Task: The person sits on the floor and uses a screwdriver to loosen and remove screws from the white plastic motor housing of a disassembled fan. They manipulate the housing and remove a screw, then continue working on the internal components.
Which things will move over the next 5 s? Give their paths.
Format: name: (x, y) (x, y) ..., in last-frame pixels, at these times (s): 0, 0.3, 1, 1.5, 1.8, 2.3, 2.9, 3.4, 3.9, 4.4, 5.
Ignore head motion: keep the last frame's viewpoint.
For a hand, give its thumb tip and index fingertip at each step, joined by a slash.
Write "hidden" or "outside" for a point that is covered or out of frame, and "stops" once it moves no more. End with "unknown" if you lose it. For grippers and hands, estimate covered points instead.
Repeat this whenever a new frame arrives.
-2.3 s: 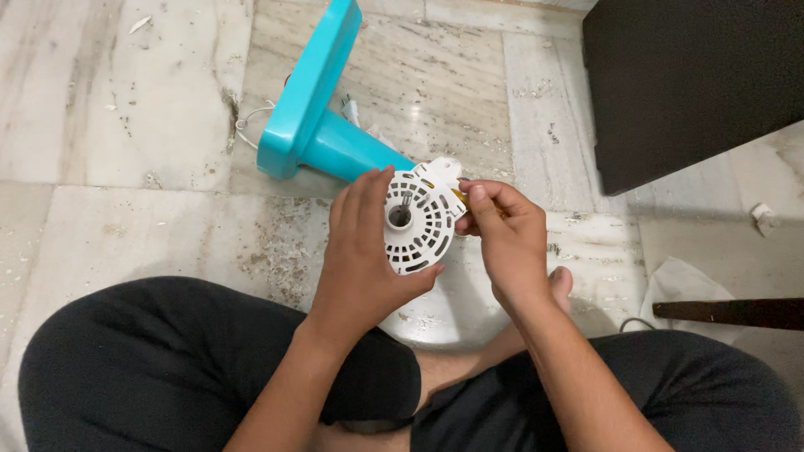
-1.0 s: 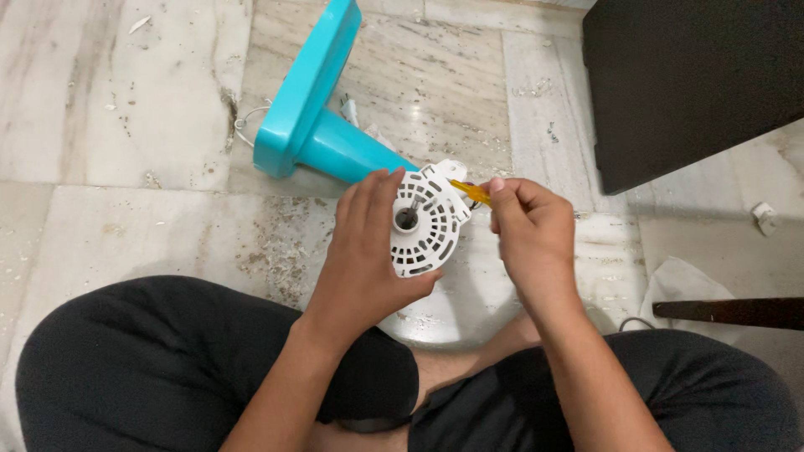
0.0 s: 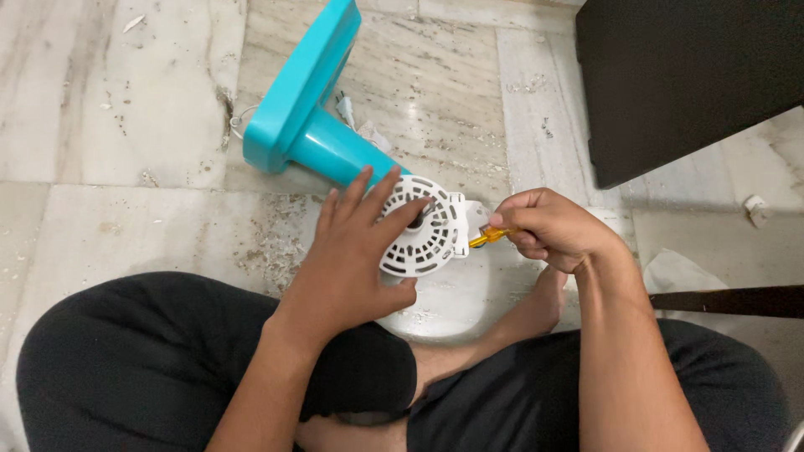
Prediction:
white slotted motor cover: (417, 226) (416, 227) (421, 224) (402, 215) (402, 219) (403, 233) (405, 231) (406, 234) (406, 233) (409, 233) (399, 206)
yellow screwdriver: (487, 236) (483, 240) (523, 193) (478, 228) (461, 246) stops
teal fan body with motor: (322, 139) (321, 139) (326, 140) (329, 135) (327, 130) (324, 126) (326, 129) (326, 130) (325, 129) (323, 130) (281, 105)
left hand: (409, 288)/(424, 200) (431, 289)/(425, 209) (433, 224)/(398, 195) (412, 208)/(359, 169) (413, 188)/(360, 178) (423, 185)/(409, 163) (421, 177)/(413, 162) (427, 186)/(413, 168) (425, 191)/(423, 171) (423, 181)/(419, 166) (367, 149)/(362, 151)
right hand: (491, 219)/(509, 232) (476, 220)/(485, 235) (535, 200)/(527, 192) (485, 247)/(492, 233) (447, 216)/(459, 180) (419, 240)/(427, 201) (420, 229)/(431, 200) (427, 216)/(431, 205) (426, 212)/(435, 202) (429, 208)/(440, 184) (442, 198)/(433, 197)

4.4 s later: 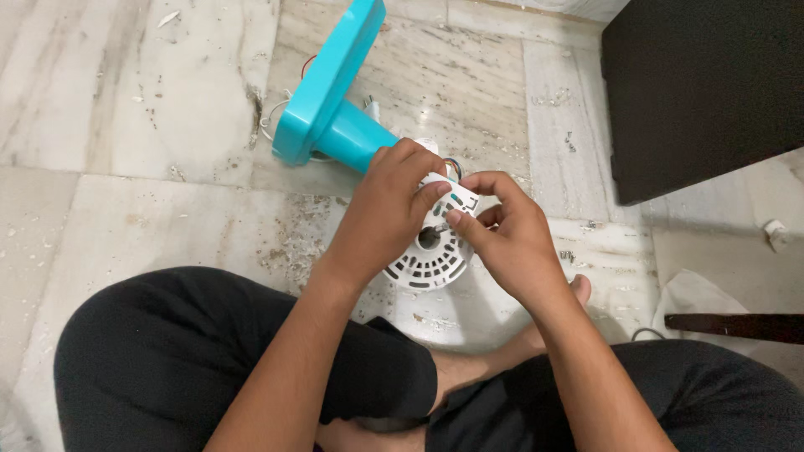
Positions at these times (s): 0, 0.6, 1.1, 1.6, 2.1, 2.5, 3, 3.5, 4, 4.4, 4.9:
white slotted motor cover: (428, 239) (419, 212) (431, 217) (433, 216) (433, 198) (434, 198) (440, 194) (432, 197) (435, 197) (429, 194) (418, 191)
teal fan body with motor: (348, 133) (309, 107) (311, 105) (308, 103) (300, 97) (306, 94) (292, 84) (279, 83) (281, 84) (288, 82) (277, 80)
left hand: (447, 188)/(443, 173) (390, 154)/(385, 155) (400, 163)/(395, 161) (406, 169)/(393, 168) (406, 187)/(381, 167) (408, 175)/(382, 171) (403, 163)/(384, 175) (392, 167)/(371, 184) (389, 156)/(388, 152) (376, 156)/(375, 157) (362, 161)/(361, 161)
right hand: (449, 214)/(461, 191) (464, 205)/(453, 204) (444, 216)/(454, 210) (449, 214)/(464, 199) (453, 218)/(461, 174) (432, 269)/(480, 153) (410, 241)/(461, 169) (405, 247)/(452, 175) (398, 252)/(456, 193) (400, 248)/(448, 185) (404, 260)/(447, 159)

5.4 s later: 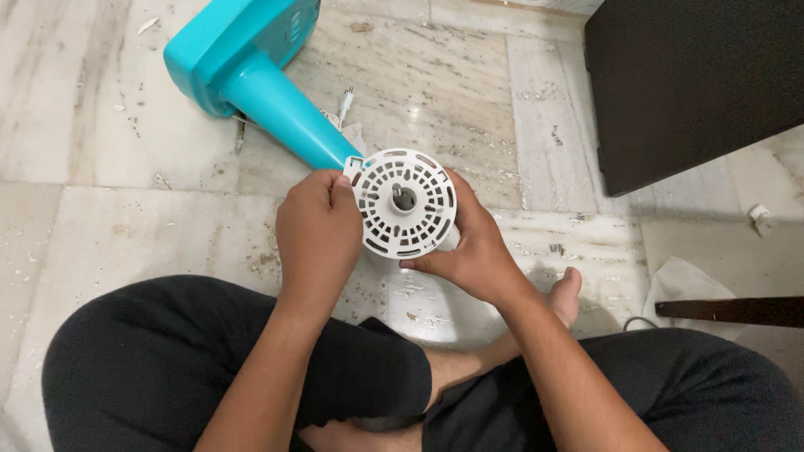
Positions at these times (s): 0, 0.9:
white slotted motor cover: (403, 203) (411, 168)
left hand: (344, 178)/(351, 186) (346, 157)/(360, 160)
right hand: (400, 270)/(426, 168) (470, 172)/(453, 161)

